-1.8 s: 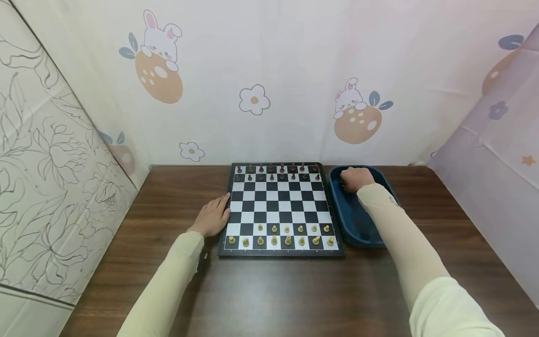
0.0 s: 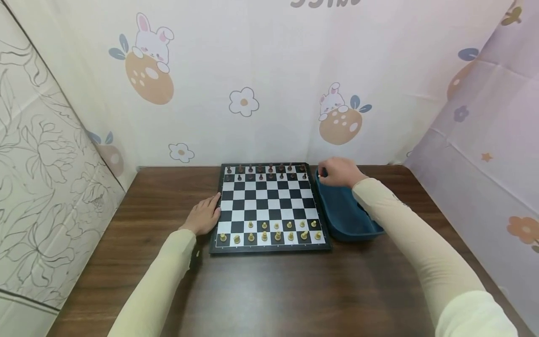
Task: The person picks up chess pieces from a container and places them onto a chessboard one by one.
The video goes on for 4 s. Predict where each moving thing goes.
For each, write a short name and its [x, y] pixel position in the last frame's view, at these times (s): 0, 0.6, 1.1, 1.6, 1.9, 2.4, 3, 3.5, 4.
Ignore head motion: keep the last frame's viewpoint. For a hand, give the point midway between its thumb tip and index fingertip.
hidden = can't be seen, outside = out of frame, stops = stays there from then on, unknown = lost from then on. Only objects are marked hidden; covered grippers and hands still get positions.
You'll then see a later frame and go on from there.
gold chess pawn: [319, 175] [277, 184] [243, 208] [235, 221] stops
right hand: [330, 179] [286, 190] [251, 210] [243, 223] [242, 226] [246, 222] [305, 188] [339, 185] [340, 184]

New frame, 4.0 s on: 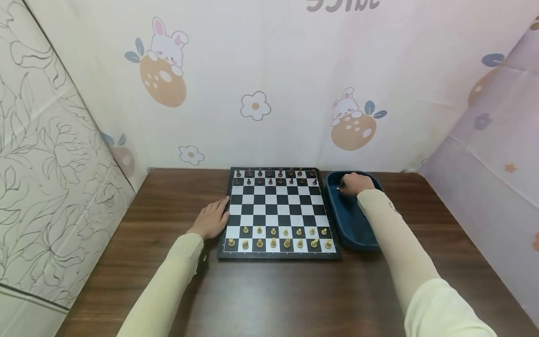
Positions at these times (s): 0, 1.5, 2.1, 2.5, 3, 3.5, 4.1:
gold chess pawn: [339, 188] hidden [336, 185] [309, 189] [263, 210] [232, 220] hidden
right hand: [351, 191] [352, 188] [344, 184] [316, 191] [271, 212] [243, 224] [238, 229]

